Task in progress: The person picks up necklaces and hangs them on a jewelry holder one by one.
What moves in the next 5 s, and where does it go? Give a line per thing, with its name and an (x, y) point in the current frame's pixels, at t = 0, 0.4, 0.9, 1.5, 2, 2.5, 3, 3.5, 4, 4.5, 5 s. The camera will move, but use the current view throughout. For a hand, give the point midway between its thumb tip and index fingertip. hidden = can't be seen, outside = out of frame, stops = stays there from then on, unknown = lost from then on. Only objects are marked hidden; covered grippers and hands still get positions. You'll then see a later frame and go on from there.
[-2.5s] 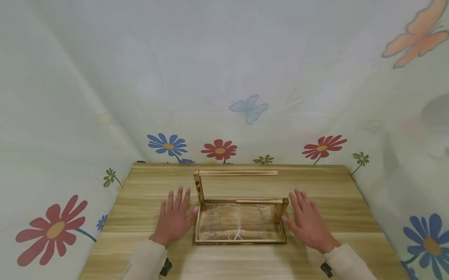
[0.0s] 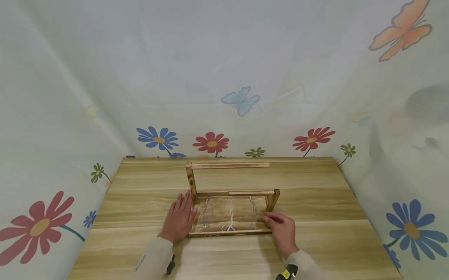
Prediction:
right hand: (259, 213) (251, 208) (246, 202) (245, 199) (246, 201) (245, 206) (246, 217) (249, 225) (242, 221) (242, 217) (241, 211)

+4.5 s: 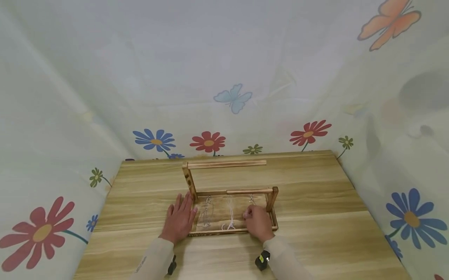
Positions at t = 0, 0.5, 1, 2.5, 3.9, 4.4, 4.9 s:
thin silver chain necklace: (252, 205) (250, 208) (245, 212) (217, 189) (213, 181) (215, 179) (219, 177)
right hand: (241, 215) (240, 208) (236, 204) (209, 177) (206, 165) (207, 162) (212, 157)

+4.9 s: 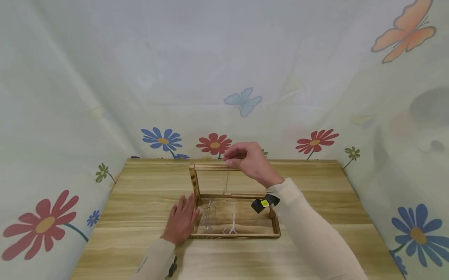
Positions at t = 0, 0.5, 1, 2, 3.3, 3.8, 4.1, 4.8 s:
thin silver chain necklace: (227, 179) (239, 177) (248, 176) (270, 176) (268, 176) (263, 175) (261, 176) (257, 175)
right hand: (220, 159) (231, 156) (244, 154) (267, 154) (266, 153) (263, 153) (260, 152) (255, 153)

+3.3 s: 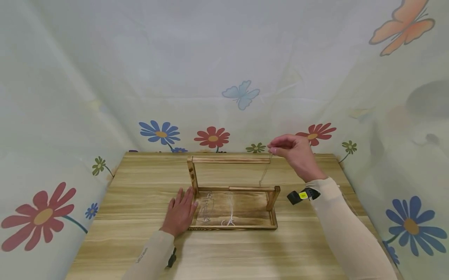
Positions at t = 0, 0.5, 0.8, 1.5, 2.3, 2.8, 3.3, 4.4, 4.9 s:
thin silver chain necklace: (266, 170) (261, 168) (259, 169) (254, 169) (247, 170) (244, 169) (240, 169) (230, 169) (224, 168)
right hand: (264, 147) (260, 146) (258, 146) (253, 147) (245, 148) (240, 148) (236, 148) (225, 147) (219, 148)

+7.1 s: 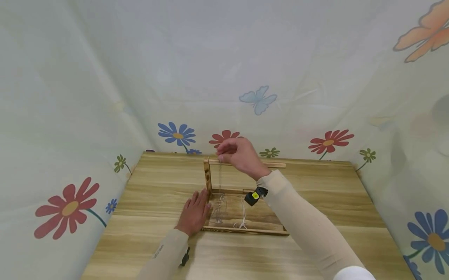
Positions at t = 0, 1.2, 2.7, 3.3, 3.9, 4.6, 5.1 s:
right hand: (213, 155) (236, 184) (238, 195) (239, 197) (240, 196) (238, 196) (236, 197)

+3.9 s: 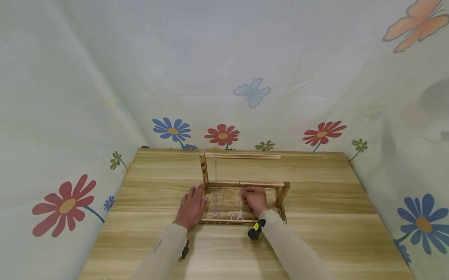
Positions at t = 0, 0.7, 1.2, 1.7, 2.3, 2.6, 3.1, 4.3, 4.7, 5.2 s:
white cord necklace: (241, 209) (241, 209) (241, 209) (239, 210) (236, 209) (233, 209) (227, 206) (229, 189) (233, 181) (238, 176)
right hand: (237, 189) (234, 190) (233, 190) (235, 190) (229, 190) (228, 193) (225, 186) (225, 162) (230, 155) (235, 150)

